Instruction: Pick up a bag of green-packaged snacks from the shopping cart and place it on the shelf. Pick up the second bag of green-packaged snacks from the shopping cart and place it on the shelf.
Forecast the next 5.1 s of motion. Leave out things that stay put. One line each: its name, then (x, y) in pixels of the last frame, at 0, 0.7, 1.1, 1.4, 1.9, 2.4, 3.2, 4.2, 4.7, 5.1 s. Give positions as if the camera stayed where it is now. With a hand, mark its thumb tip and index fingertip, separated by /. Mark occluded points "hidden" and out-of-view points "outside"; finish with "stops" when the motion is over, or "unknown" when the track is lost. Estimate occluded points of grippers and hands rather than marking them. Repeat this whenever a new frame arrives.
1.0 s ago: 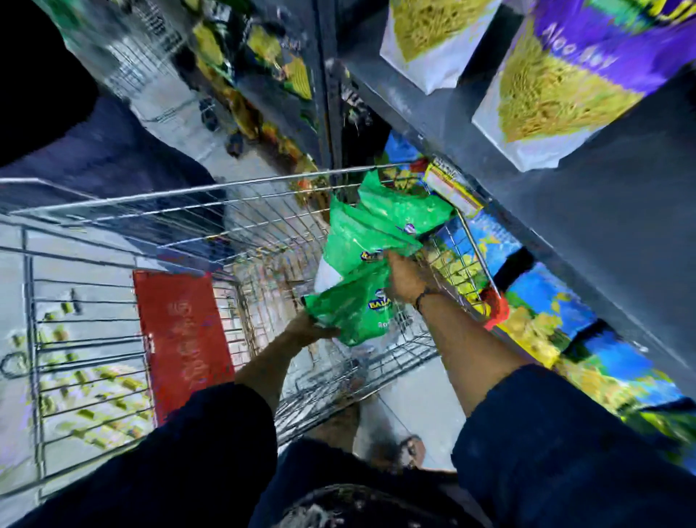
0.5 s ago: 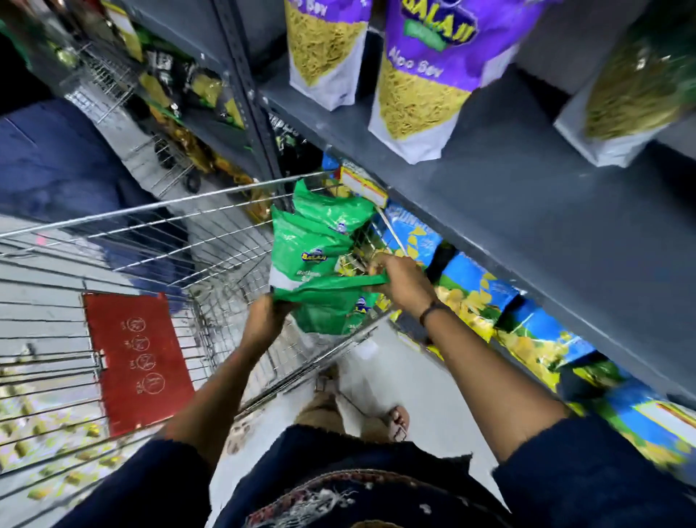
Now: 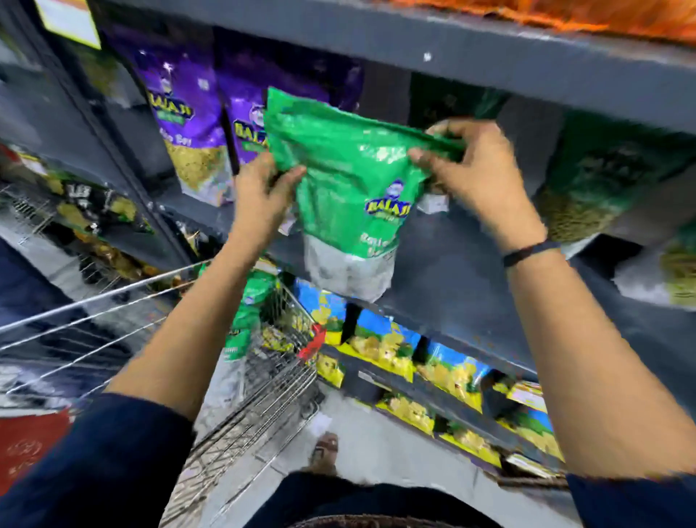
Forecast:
green Balaji Ratlami Sev bag: (350, 198) (410, 178) (419, 184) stops
green Balaji Ratlami Sev bag: (237, 332) (237, 332) (237, 332) (237, 332) (237, 332) (213, 337) (227, 305) (591, 248) (572, 247) (571, 236)
left hand: (301, 169)/(294, 170) (347, 158)/(381, 167) (364, 184)/(376, 195) (377, 200)/(386, 201) (178, 331)/(182, 338) (194, 329)/(191, 316) (179, 281)/(164, 281) (561, 182)/(549, 191) (514, 214)/(514, 235) (537, 247)/(525, 256)
right hand: (404, 151)/(414, 146) (439, 216)/(445, 217) (440, 236)/(431, 235) (447, 217)/(439, 218) (296, 294)/(293, 291) (245, 331)/(262, 319) (273, 293)/(276, 297) (684, 234)/(688, 230) (622, 301)/(609, 293) (614, 283)/(604, 278)

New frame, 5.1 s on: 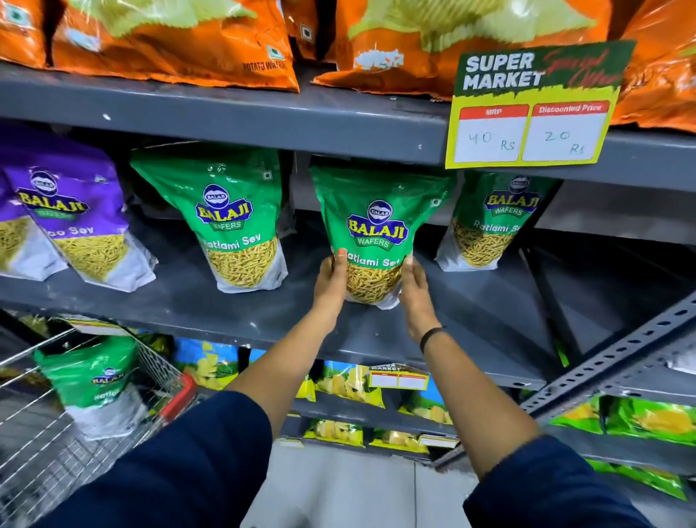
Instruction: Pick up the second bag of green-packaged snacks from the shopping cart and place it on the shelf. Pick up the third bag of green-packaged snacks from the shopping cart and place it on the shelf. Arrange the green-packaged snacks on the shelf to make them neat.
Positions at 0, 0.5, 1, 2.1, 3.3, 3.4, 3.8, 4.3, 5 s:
green Balaji Ratlami Sev bag: (376, 233) (359, 245) (359, 245) (359, 245) (359, 245) (359, 245) (359, 245) (359, 245) (371, 238)
green Balaji Ratlami Sev bag: (98, 384) (98, 384) (94, 380) (44, 371) (506, 259) (504, 257) (498, 270) (499, 261) (519, 267)
left hand: (341, 248)/(344, 258) (86, 349)/(103, 350) (47, 389)/(53, 406) outside (482, 253)/(486, 253) (475, 241)/(467, 238) (445, 242)/(438, 250) (465, 260)/(461, 254) (341, 253)/(343, 254)
right hand: (407, 264)/(409, 260) (206, 324)/(195, 322) (107, 363)/(97, 363) (83, 386)/(84, 390) (533, 265)/(534, 279) (537, 278)/(543, 280) (546, 290)/(540, 286) (543, 300)/(534, 300) (363, 297)/(389, 268)

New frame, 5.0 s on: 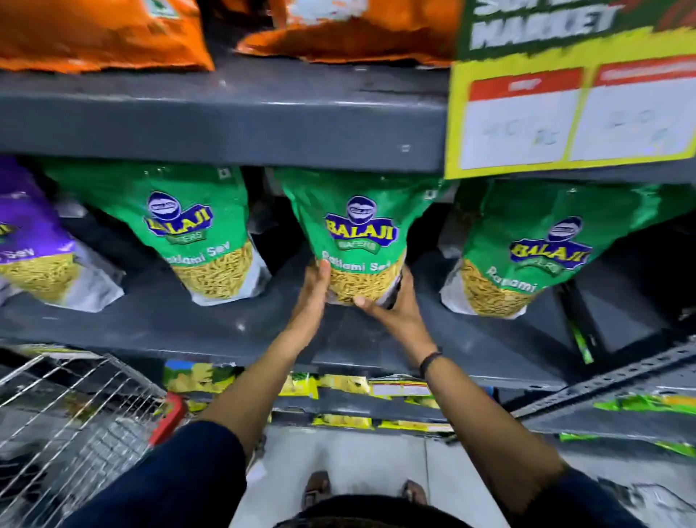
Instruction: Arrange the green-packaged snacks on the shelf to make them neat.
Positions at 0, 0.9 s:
left hand: (325, 258)/(329, 256) (170, 260)/(185, 254)
right hand: (355, 305)/(384, 266) (206, 288)/(257, 254)

